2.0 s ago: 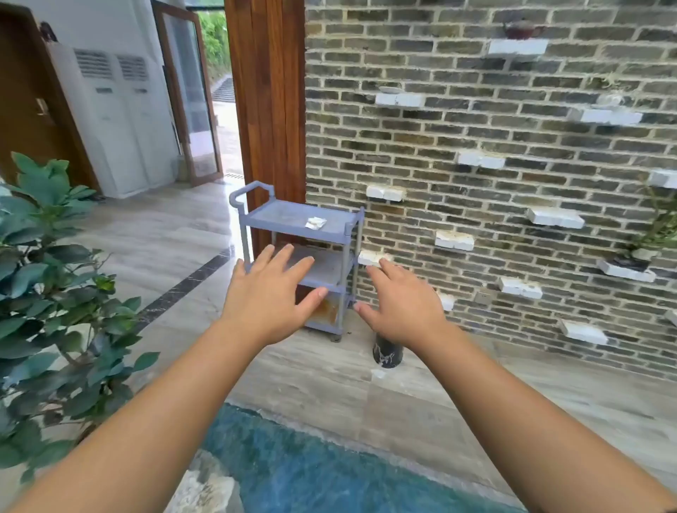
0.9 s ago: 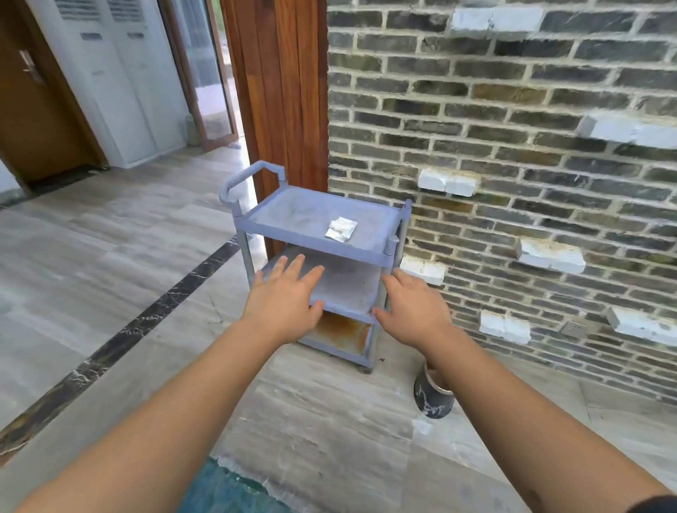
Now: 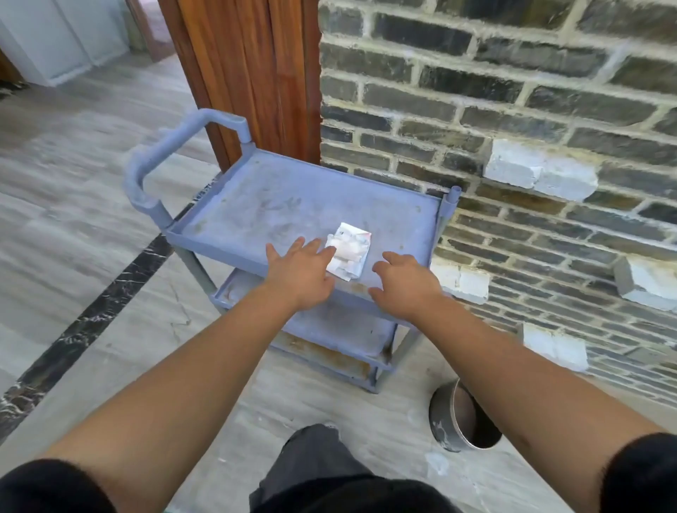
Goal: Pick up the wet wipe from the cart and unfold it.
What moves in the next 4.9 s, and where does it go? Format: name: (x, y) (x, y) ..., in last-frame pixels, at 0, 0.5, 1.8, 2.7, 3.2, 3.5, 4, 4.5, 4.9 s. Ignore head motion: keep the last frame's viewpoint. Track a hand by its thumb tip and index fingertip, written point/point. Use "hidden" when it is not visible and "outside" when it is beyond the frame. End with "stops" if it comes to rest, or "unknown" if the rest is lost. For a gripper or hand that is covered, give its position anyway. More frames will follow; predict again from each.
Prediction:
white wet wipe: (348, 248) (348, 244) (497, 278) outside outside outside outside (659, 389) outside
left hand: (329, 274)/(330, 245) (334, 246)/(332, 237) (496, 264)/(494, 272) outside outside (667, 359)/outside (588, 366)/(603, 374) (593, 346)/(623, 358) (676, 383)/(654, 383)
right hand: (373, 288)/(377, 269) (356, 253)/(363, 246) (531, 280)/(532, 275) outside outside outside outside outside outside

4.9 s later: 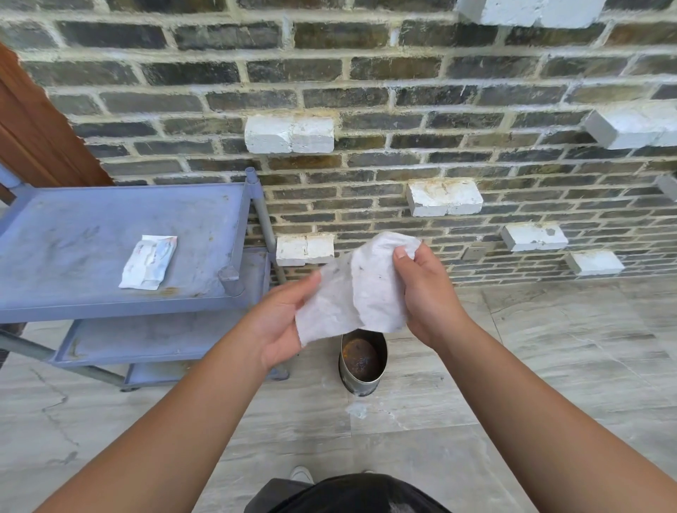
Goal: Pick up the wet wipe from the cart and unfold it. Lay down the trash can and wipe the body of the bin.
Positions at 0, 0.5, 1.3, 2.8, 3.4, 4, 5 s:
white wet wipe: (358, 288) (373, 299) (400, 308) (393, 310) (365, 313) (437, 352) (393, 340)
left hand: (322, 275)/(337, 279) (338, 293)/(343, 261) (373, 288)/(372, 283) (380, 293)/(396, 289) (345, 285)/(358, 288) (379, 343)/(380, 341) (345, 358)/(336, 362)
right hand: (395, 249)/(384, 247) (402, 267)/(394, 265) (425, 308)/(416, 278) (424, 297)/(417, 271) (375, 296)/(354, 303) (438, 339)/(426, 335) (392, 336)/(390, 328)

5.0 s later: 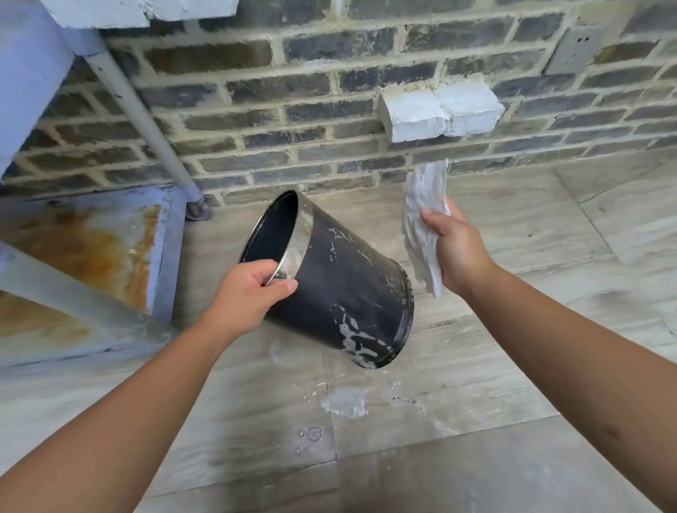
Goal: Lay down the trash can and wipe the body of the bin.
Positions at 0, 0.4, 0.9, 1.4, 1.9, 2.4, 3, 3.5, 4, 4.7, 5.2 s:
white wet wipe: (425, 224) (373, 252) (349, 264) (308, 304) (321, 412) (302, 232) (283, 295) (279, 362) (293, 389) (348, 238) (302, 324)
black trash can with metal rim: (330, 280) (324, 308) (329, 332) (331, 324) (331, 322) (330, 329) (332, 331) (331, 329) (331, 324) stops
left hand: (294, 284)/(270, 296) (259, 335)/(270, 324) (259, 309)/(267, 320) (263, 295)/(269, 297) (264, 285)/(267, 286) (296, 363)/(299, 333) (264, 362)/(268, 348) (264, 310)/(267, 312) (264, 289)/(263, 290) (281, 333)/(275, 302) (255, 317)/(262, 291)
right hand: (421, 213)/(412, 190) (376, 233)/(363, 214) (328, 269)/(322, 248) (288, 347)/(271, 318) (317, 434)/(314, 436) (306, 240)/(288, 243) (267, 330)/(250, 302) (274, 407)/(244, 389) (285, 436)/(270, 407) (344, 230)/(332, 230) (299, 359)/(286, 345)

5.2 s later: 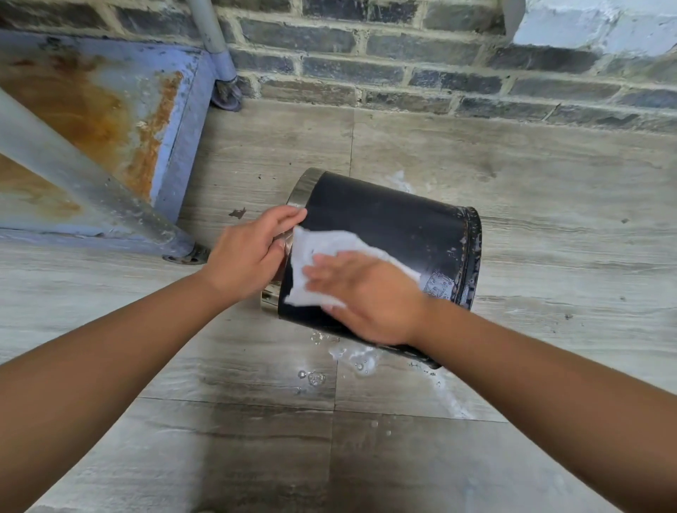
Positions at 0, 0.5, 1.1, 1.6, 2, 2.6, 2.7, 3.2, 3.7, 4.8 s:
white wet wipe: (336, 262) (326, 349) (501, 118) (446, 222) (416, 308) (449, 181) (414, 200) (385, 315) (367, 299) (380, 304)
black trash can with metal rim: (372, 264) (374, 262) (373, 257) (376, 251) (376, 247) (374, 246) (376, 247) (377, 243) (378, 244) (374, 248)
left hand: (278, 239)/(294, 208) (297, 240)/(310, 214) (378, 229)/(377, 201) (383, 214)/(382, 188) (384, 211)/(384, 185) (387, 202)/(388, 180) (385, 202)/(388, 180) (386, 205)/(388, 181) (382, 214)/(381, 196) (286, 280)/(286, 279)
right hand: (325, 304)/(310, 283) (323, 385)/(333, 368) (518, 105)/(487, 127) (454, 242)/(434, 255) (416, 352)/(397, 333) (457, 167)/(446, 169) (417, 210)/(404, 214) (393, 340)/(381, 335) (363, 322)/(354, 270) (389, 294)/(370, 295)

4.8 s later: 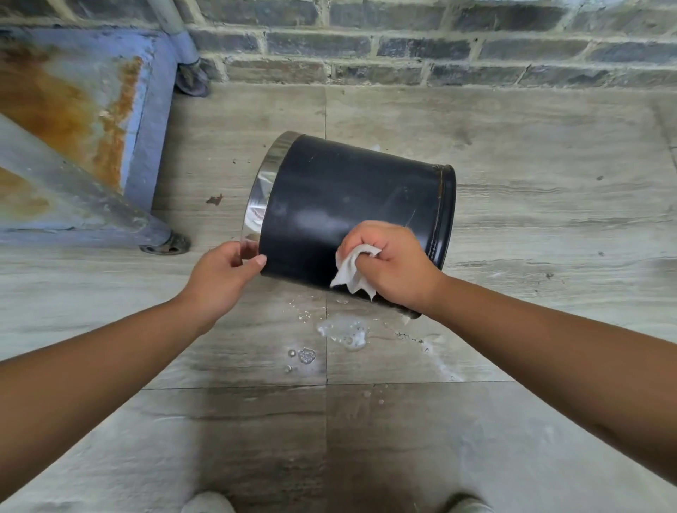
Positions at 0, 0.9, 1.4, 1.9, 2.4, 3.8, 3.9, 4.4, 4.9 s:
white wet wipe: (357, 270) (300, 136) (314, 133) (339, 206) (312, 115) (443, 143) (445, 151) (395, 144) (376, 208)
black trash can with metal rim: (350, 219) (328, 199) (327, 175) (325, 168) (323, 166) (347, 273) (347, 272) (348, 266) (348, 264)
left hand: (265, 258)/(265, 257) (245, 156)/(228, 120) (269, 140)/(270, 107) (268, 123)/(269, 94) (265, 108)/(270, 86) (299, 186)/(293, 205) (299, 187)/(295, 206) (340, 274)/(328, 189) (335, 287)/(330, 190)
right hand: (364, 260)/(346, 262) (316, 132)/(310, 114) (335, 138)/(329, 114) (353, 220)/(330, 216) (349, 134)/(328, 106) (439, 148)/(448, 132) (445, 159)/(452, 132) (403, 152)/(391, 123) (396, 214)/(371, 195)

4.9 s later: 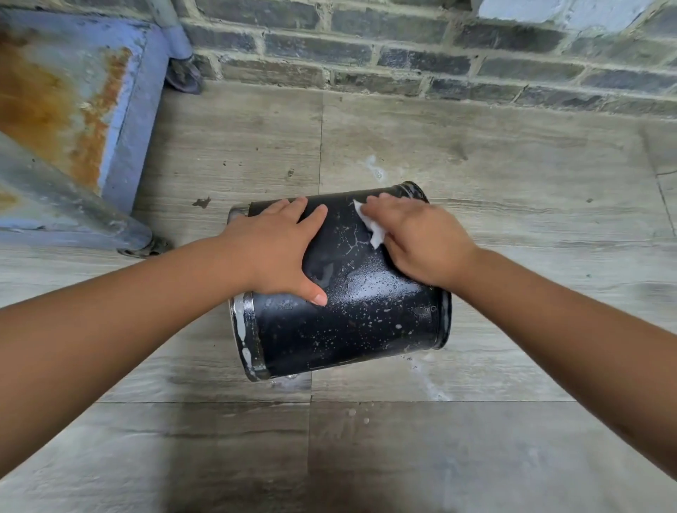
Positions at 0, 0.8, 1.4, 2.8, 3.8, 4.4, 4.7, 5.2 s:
white wet wipe: (371, 223) (365, 186) (219, 257) (239, 272) (368, 204) (385, 232) (395, 248) (401, 188)
black trash can with metal rim: (340, 280) (342, 278) (345, 279) (343, 275) (333, 262) (335, 256) (332, 258) (337, 272)
left hand: (325, 305)/(324, 202) (247, 234)/(238, 223) (211, 210)/(236, 242) (242, 242)/(240, 245) (277, 229)/(283, 199) (298, 206)/(282, 194) (356, 216)/(329, 186) (375, 302)/(399, 252)
right hand: (392, 230)/(366, 209) (374, 180)/(364, 176) (233, 262)/(216, 245) (263, 276)/(246, 257) (367, 203)/(359, 196) (345, 386)/(320, 381) (394, 229)/(394, 211) (408, 177)/(395, 172)

